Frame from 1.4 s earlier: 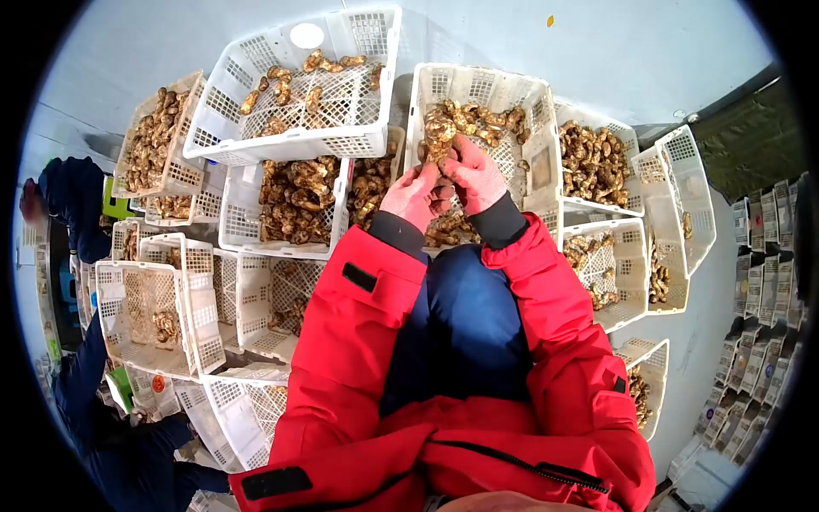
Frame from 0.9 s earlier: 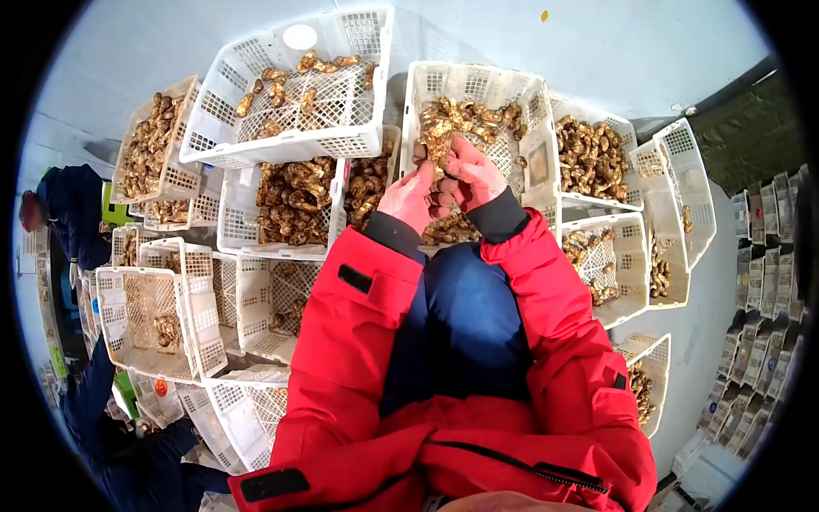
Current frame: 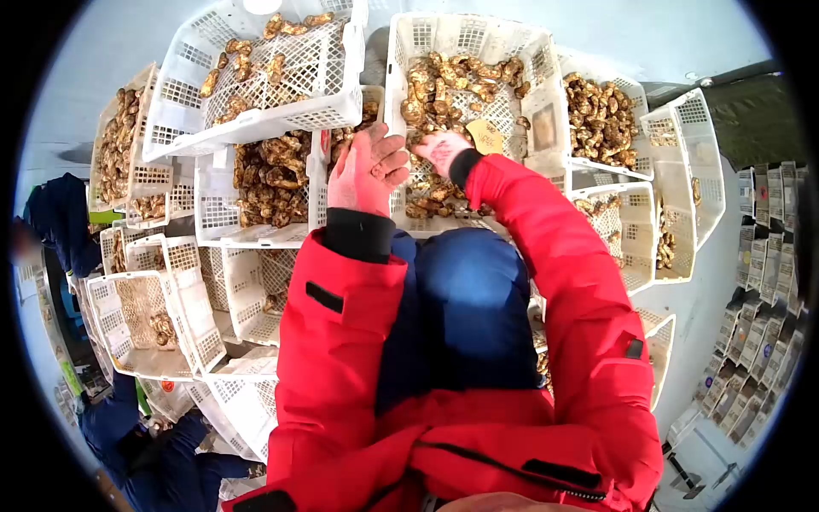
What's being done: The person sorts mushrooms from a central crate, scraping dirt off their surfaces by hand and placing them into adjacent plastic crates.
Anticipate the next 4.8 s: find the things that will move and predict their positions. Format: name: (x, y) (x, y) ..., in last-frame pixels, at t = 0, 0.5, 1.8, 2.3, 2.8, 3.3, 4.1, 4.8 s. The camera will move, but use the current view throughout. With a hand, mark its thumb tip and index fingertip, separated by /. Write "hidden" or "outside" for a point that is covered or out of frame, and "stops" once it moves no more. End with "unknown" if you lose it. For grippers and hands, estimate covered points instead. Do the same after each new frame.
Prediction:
large mushroom with a pale golden stem: (426, 138) (441, 138) (406, 155) (391, 157) (393, 164) (394, 157) (397, 166) (395, 174)
small golden-brown mushroom: hidden hidden hidden (442, 158) (499, 154) (487, 173) (494, 160) (601, 215)
left hand: (358, 138)/(384, 129) (369, 133)/(388, 129) (403, 145)/(406, 131) (362, 125)/(397, 127) (370, 130)/(399, 134) (342, 131)/(398, 123) (370, 130)/(402, 130) (365, 137)/(405, 133)
right hand: (430, 155)/(423, 150) (459, 139)/(444, 122) (446, 130)/(440, 107) (453, 167)/(439, 150) (512, 172)/(499, 155) (490, 180)/(491, 167) (498, 171)/(500, 164) (593, 221)/(604, 212)

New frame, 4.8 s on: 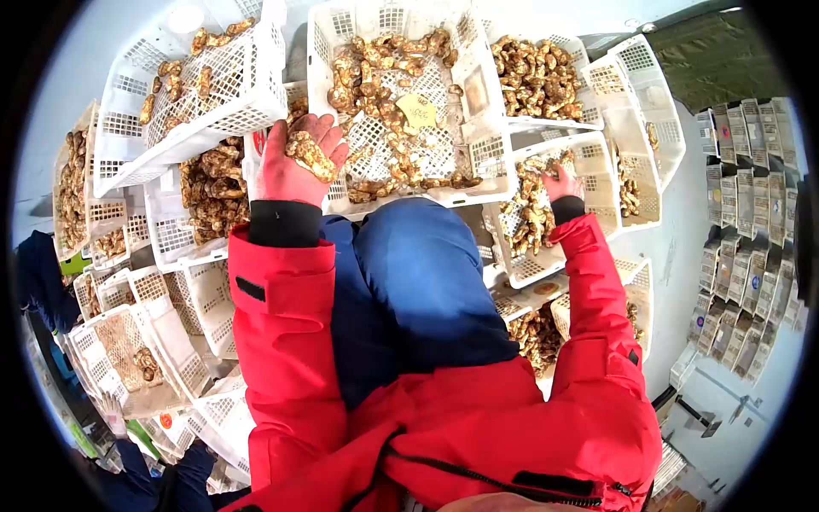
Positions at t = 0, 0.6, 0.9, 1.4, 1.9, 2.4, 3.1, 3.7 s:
large mushroom with a pale golden stem: (311, 156) (330, 154) (332, 157) (327, 156) (333, 153) (367, 173) (335, 142) (364, 109)
slender dark-capped mushroom: hidden (445, 134) (439, 127) (553, 175) hidden hidden hidden hidden
slender pale-stemmed mushroom: hidden hidden hidden hidden (417, 151) (411, 130) (552, 191) hidden
left hand: (277, 127)/(314, 115) (306, 117)/(336, 115) (311, 118)/(340, 120) (301, 118)/(336, 117) (314, 113)/(343, 117) (366, 142)/(377, 125) (297, 109)/(347, 106) (296, 106)/(339, 94)
right hand: (543, 175)/(554, 165) (470, 123)/(443, 119) (456, 146)/(434, 105) (543, 181)/(550, 159) (420, 154)/(413, 146) (425, 148)/(415, 105) (551, 189)/(554, 181) (374, 136)/(364, 105)

